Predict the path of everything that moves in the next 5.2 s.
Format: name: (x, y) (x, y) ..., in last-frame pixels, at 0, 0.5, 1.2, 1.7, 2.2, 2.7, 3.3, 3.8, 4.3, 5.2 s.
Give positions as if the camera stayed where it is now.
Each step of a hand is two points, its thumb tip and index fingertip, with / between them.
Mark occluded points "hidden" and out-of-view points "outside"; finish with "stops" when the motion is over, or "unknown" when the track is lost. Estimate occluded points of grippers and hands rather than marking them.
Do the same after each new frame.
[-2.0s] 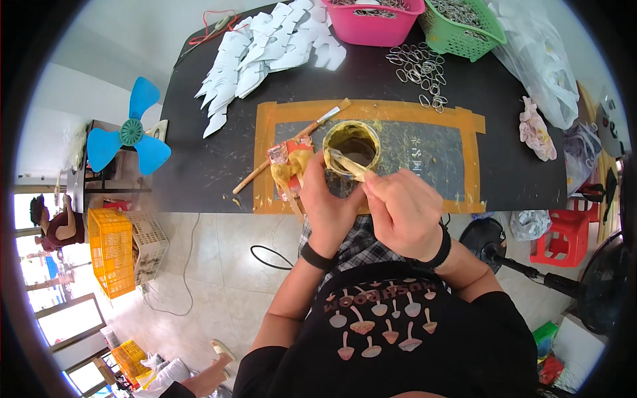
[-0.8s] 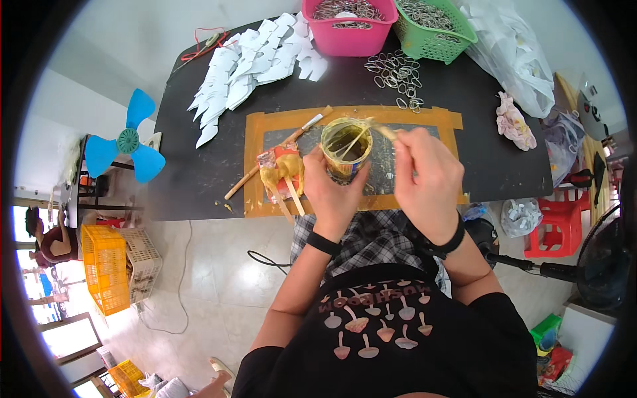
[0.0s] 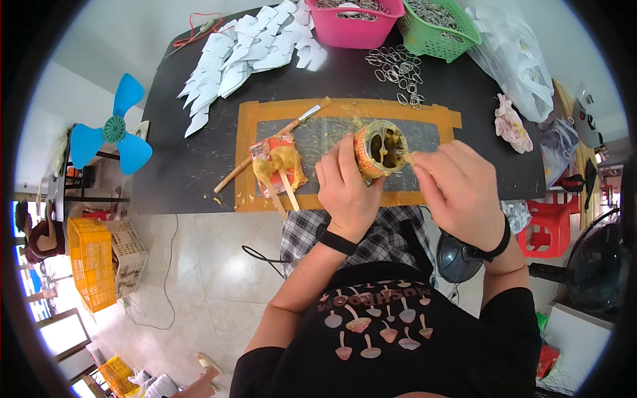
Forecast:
open tin can of yellow glue: (378, 150) (376, 144) (385, 142) (366, 143) (357, 140) (367, 136) stops
glue-coated brush: (411, 158) (393, 135) (405, 133) (402, 131) (418, 125) (395, 129) (387, 120) (376, 122) (403, 133) (386, 116)
left hand: (379, 168)/(351, 135) (374, 163)/(351, 131) (380, 164)/(364, 125) (369, 160)/(348, 123) (367, 159)/(341, 124) (373, 157)/(350, 121) (372, 156)/(343, 121) (374, 157)/(344, 122) (373, 154)/(341, 118) (376, 151)/(345, 118)
right hand: (428, 176)/(423, 158) (416, 154)/(401, 133) (427, 150)/(431, 140) (417, 130)/(420, 142) (434, 136)/(440, 129) (412, 158)/(411, 135) (394, 131)/(404, 127) (385, 131)/(400, 129) (415, 148)/(422, 141) (402, 138)/(404, 124)

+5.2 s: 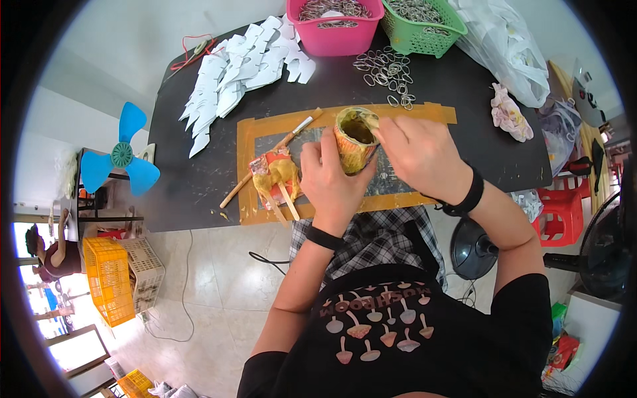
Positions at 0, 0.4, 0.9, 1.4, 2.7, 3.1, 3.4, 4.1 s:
glue-coated brush: (371, 121) (363, 123) (381, 127) (389, 139) (365, 127) (373, 137) (406, 145) (506, 89)
right hand: (391, 141)/(390, 128) (372, 123)/(386, 120) (387, 131)/(388, 127) (400, 134)/(391, 141) (388, 145)/(382, 126) (392, 135)/(392, 129) (419, 134)/(409, 136) (510, 96)/(502, 92)

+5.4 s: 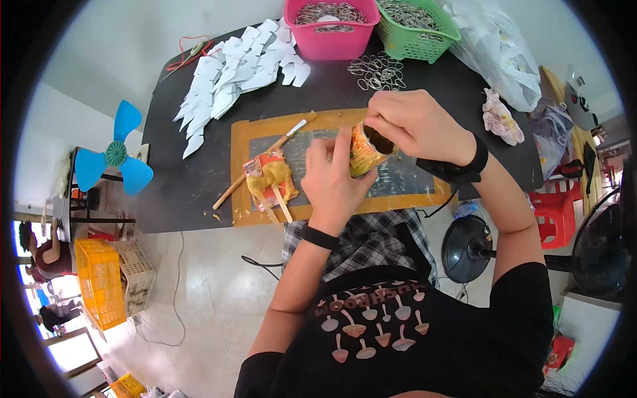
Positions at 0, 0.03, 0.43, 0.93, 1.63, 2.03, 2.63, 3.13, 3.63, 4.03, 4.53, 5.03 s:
open tin can of yellow glue: (370, 146) (370, 146) (367, 146) (355, 141) (360, 144) (360, 144) (375, 150) (370, 155) (369, 148) (366, 145) (361, 148) (349, 154)
glue-coated brush: hidden hidden (392, 120) (431, 166) (394, 129) (375, 139) (391, 129) (409, 155) (415, 140) (383, 154) (392, 135) (382, 134)
left hand: (369, 166)/(348, 127) (369, 166)/(348, 127) (366, 168)/(345, 130) (361, 166)/(334, 128) (362, 165)/(333, 129) (362, 164)/(336, 127) (370, 170)/(351, 132) (365, 173)/(346, 136) (365, 169)/(343, 132) (369, 168)/(341, 131) (365, 167)/(336, 133) (358, 171)/(328, 137)
right hand: (373, 129)/(379, 123) (374, 125)/(380, 120) (383, 103)/(388, 122) (429, 116)/(426, 137) (393, 131)/(394, 124) (376, 149)/(379, 139) (389, 115)/(390, 125) (413, 122)/(410, 140) (428, 137)/(425, 136) (381, 166)/(386, 154) (399, 133)/(389, 134) (401, 113)/(392, 124)

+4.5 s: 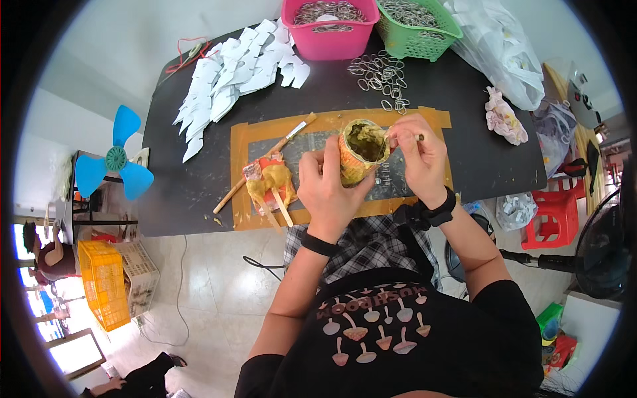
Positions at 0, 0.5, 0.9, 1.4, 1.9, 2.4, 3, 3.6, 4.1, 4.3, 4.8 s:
open tin can of yellow glue: (361, 150) (348, 157) (348, 159) (340, 186) (337, 196) (344, 189) (341, 186) (351, 161) (352, 154) (334, 158) (340, 178)
glue-coated brush: (392, 137) (382, 136) (419, 172) (446, 164) (381, 200) (370, 196) (364, 202) (372, 185) (373, 183) (345, 187) (388, 172)
left hand: (365, 169)/(335, 136) (358, 174)/(327, 140) (357, 176)/(327, 142) (354, 192)/(323, 161) (357, 202)/(321, 166) (357, 195)/(326, 160) (354, 190)/(327, 161) (359, 181)/(324, 151) (359, 176)/(322, 144) (351, 175)/(312, 146) (355, 186)/(321, 158)
right hand: (399, 135)/(389, 137) (401, 114)/(392, 126) (424, 133)/(424, 159) (483, 136)/(461, 145) (388, 202)/(388, 195) (386, 195)/(394, 185) (380, 201)/(385, 211) (388, 185)/(383, 202) (383, 187)/(379, 198) (363, 192)/(351, 199) (413, 173)/(400, 164)

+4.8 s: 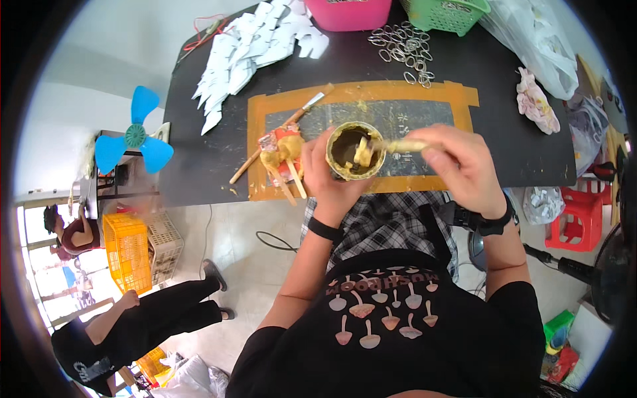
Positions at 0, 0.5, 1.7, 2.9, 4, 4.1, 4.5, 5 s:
open tin can of yellow glue: (355, 151) (360, 152) (354, 150) (364, 157) (364, 183) (358, 172) (370, 173) (376, 168)
glue-coated brush: (400, 146) (389, 166) (397, 151) (376, 177) hidden hidden (403, 186) (475, 133)
left hand: (371, 160)/(335, 130) (372, 164)/(337, 130) (374, 155)/(329, 129) (374, 160)/(332, 134) (367, 170)/(343, 145) (364, 171)/(346, 150) (364, 168)/(347, 147) (373, 166)/(351, 141)
right hand: (427, 149)/(414, 139) (417, 175)/(406, 156) (421, 164)/(413, 142) (409, 195)/(397, 179) (393, 186)/(387, 180) (398, 193)/(391, 186) (421, 178)/(417, 177) (488, 142)/(457, 133)

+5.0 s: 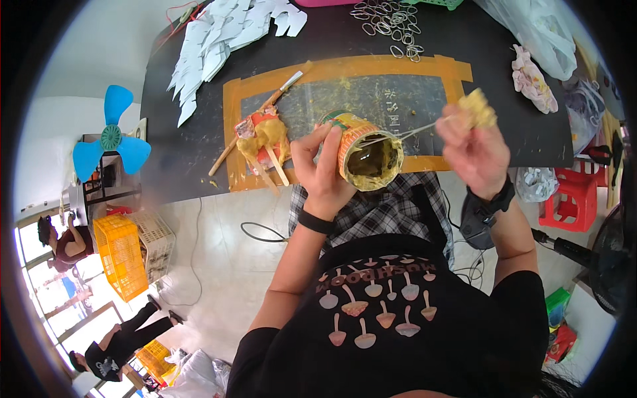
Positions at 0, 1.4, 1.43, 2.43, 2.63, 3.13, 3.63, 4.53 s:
open tin can of yellow glue: (364, 152) (327, 116) (327, 116) (327, 116) (327, 116) (327, 116) (327, 116) (332, 113)
glue-coated brush: (476, 112) (398, 115) (389, 127) (281, 158) (281, 159) (421, 100) (367, 104) (334, 105)
flat wooden stick with glue blob: (278, 166) hidden hidden (270, 147) (270, 146) (267, 156) (270, 172) (270, 172)
left hand: (360, 148)/(334, 123) (349, 144)/(284, 119) (343, 151)/(281, 127) (282, 169)/(269, 156) (282, 170)/(270, 155) (274, 171)/(263, 161) (356, 142)/(299, 107) (362, 134)/(317, 103)
right hand: (489, 122)/(455, 112) (415, 132)/(409, 116) (403, 141)/(398, 124) (288, 160)/(293, 156) (294, 160)/(302, 161) (417, 134)/(432, 98) (393, 106)/(393, 95) (350, 103)/(345, 97)

